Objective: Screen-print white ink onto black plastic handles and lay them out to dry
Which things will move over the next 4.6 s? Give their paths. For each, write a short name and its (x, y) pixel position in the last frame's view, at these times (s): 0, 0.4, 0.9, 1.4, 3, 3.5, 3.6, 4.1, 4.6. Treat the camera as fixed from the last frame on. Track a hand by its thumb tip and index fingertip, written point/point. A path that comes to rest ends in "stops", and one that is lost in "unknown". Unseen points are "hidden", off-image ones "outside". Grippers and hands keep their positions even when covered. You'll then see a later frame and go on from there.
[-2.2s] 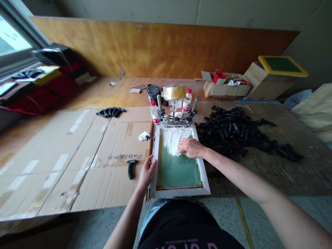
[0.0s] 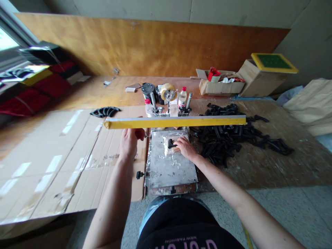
screen printing frame with green mesh: (174, 122) (175, 158) (174, 157) (174, 157) (170, 124) (174, 122) (174, 129) (174, 156) (173, 156)
small ink squeegee: (174, 111) (174, 111) (170, 145) (170, 137) (173, 111) (173, 111) (173, 111) (172, 123) (171, 138)
black plastic handle: (131, 166) (122, 169) stops
black plastic handle: (173, 144) hidden hidden hidden hidden (117, 172) stops
black plastic handle: hidden hidden hidden hidden (200, 136) (171, 144) (170, 145) hidden hidden
left hand: (132, 123)/(142, 132) (143, 147)/(149, 147) (152, 157)/(149, 152) (151, 156)/(148, 150) unknown
right hand: (176, 147)/(172, 146) (195, 130)/(192, 129) (177, 144)/(174, 146) (173, 141)/(169, 139) (195, 144)/(193, 136) (172, 151)/(170, 143) (172, 150)/(170, 142) (175, 127)/(174, 120) (176, 144)/(175, 146)

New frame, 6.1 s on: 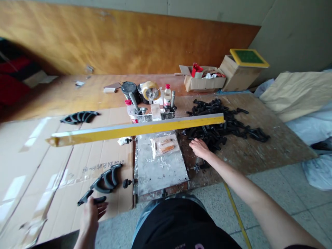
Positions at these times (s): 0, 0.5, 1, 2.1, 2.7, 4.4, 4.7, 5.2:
screen printing frame with green mesh: (153, 127) (153, 127) (161, 156) (163, 158) (161, 127) (162, 159) stops
small ink squeegee: (156, 112) (156, 112) (156, 112) (151, 137) (153, 113) (153, 113) (155, 126) (157, 142)
black plastic handle: hidden (164, 145) hidden hidden (162, 145) (84, 205) stops
right hand: (192, 149)/(190, 149) (170, 146)/(166, 145) (184, 131)/(180, 132) (158, 139)/(154, 136) (170, 142)/(168, 136) unknown

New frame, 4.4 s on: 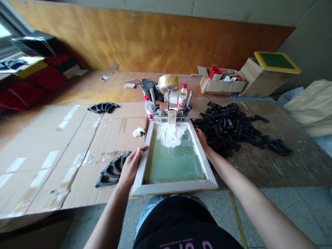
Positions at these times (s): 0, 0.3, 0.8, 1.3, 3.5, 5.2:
screen printing frame with green mesh: (173, 155) (172, 154) (172, 154) (173, 154) (171, 123) (171, 123)
small ink squeegee: (172, 118) (172, 122) (172, 137) (173, 117) (174, 110) (174, 110)
black plastic handle: (123, 162) (123, 162) (123, 162) hidden (107, 161) (100, 115)
black plastic handle: (116, 167) (116, 167) (116, 167) hidden (88, 167) (93, 113)
black plastic handle: (109, 174) (109, 174) (109, 174) hidden (82, 170) (87, 113)
black plastic handle: (104, 183) (104, 183) (104, 183) (104, 183) (75, 175) (82, 113)
black plastic handle: hidden hidden hidden hidden (56, 181) (73, 113)
left hand: (142, 148)/(147, 146) (151, 156)/(147, 149) (150, 156)/(147, 150) (141, 146)/(145, 143) unknown

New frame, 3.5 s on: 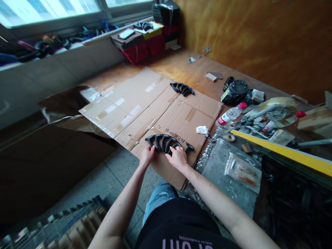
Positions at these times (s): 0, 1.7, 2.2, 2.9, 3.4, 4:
screen printing frame with green mesh: (285, 149) (285, 149) (285, 149) (285, 149) (256, 193) (237, 186)
small ink squeegee: (280, 138) (280, 138) (280, 138) (280, 138) (280, 138) (258, 179)
black plastic handle: (175, 144) (185, 98) (189, 103) stops
black plastic handle: (168, 143) (184, 96) (187, 101) stops
black plastic handle: (163, 142) (182, 93) (184, 100) stops
black plastic handle: (157, 142) (179, 92) (182, 100) stops
black plastic handle: (150, 142) (177, 90) (179, 100) stops
black plastic handle: hidden hidden (326, 235) (249, 174) hidden hidden
right hand: (168, 155)/(171, 149) (169, 157)/(170, 156) (318, 233)/(309, 221) (251, 181)/(244, 172) (307, 188)/(300, 180) (255, 177)/(251, 176)

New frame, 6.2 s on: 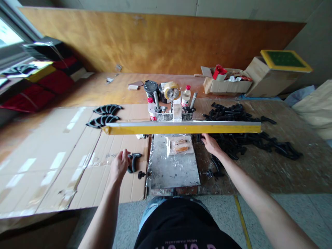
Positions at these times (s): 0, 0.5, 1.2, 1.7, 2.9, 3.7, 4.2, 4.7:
screen printing frame with green mesh: (180, 127) (180, 125) (181, 123) (177, 156) (177, 160) (174, 128) (174, 128) (177, 159)
small ink squeegee: (177, 112) (177, 112) (177, 112) (177, 112) (175, 122) (177, 115) stops
black plastic handle: (199, 138) (178, 147) (170, 143) hidden hidden (141, 162) (124, 170) (123, 170)
left hand: (128, 149)/(131, 154) (137, 121)/(143, 128) (137, 122)/(144, 132) (143, 147)/(149, 145) (149, 153)/(150, 149) (149, 160)/(153, 164) (130, 151)/(129, 156) (142, 149)/(149, 147)
right hand: (202, 139)/(200, 137) (176, 144)/(178, 145) (174, 150)/(167, 146) unknown

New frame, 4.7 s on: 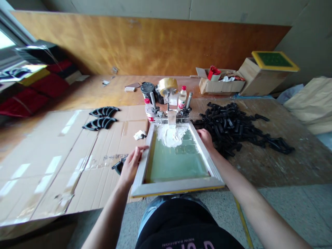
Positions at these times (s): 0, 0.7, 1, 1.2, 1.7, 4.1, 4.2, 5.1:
screen printing frame with green mesh: (175, 156) (174, 155) (174, 154) (173, 154) (174, 156) (175, 143) (175, 155) (174, 155)
small ink squeegee: (172, 118) (171, 137) (172, 132) (172, 136) (172, 145) (174, 116) (174, 116) (171, 144)
left hand: (141, 147)/(148, 146) (152, 159)/(150, 155) (152, 159)/(150, 155) (152, 159)/(150, 155) (152, 159)/(150, 155) (130, 136)/(144, 136) (139, 148)/(147, 147) (152, 160)/(150, 155)

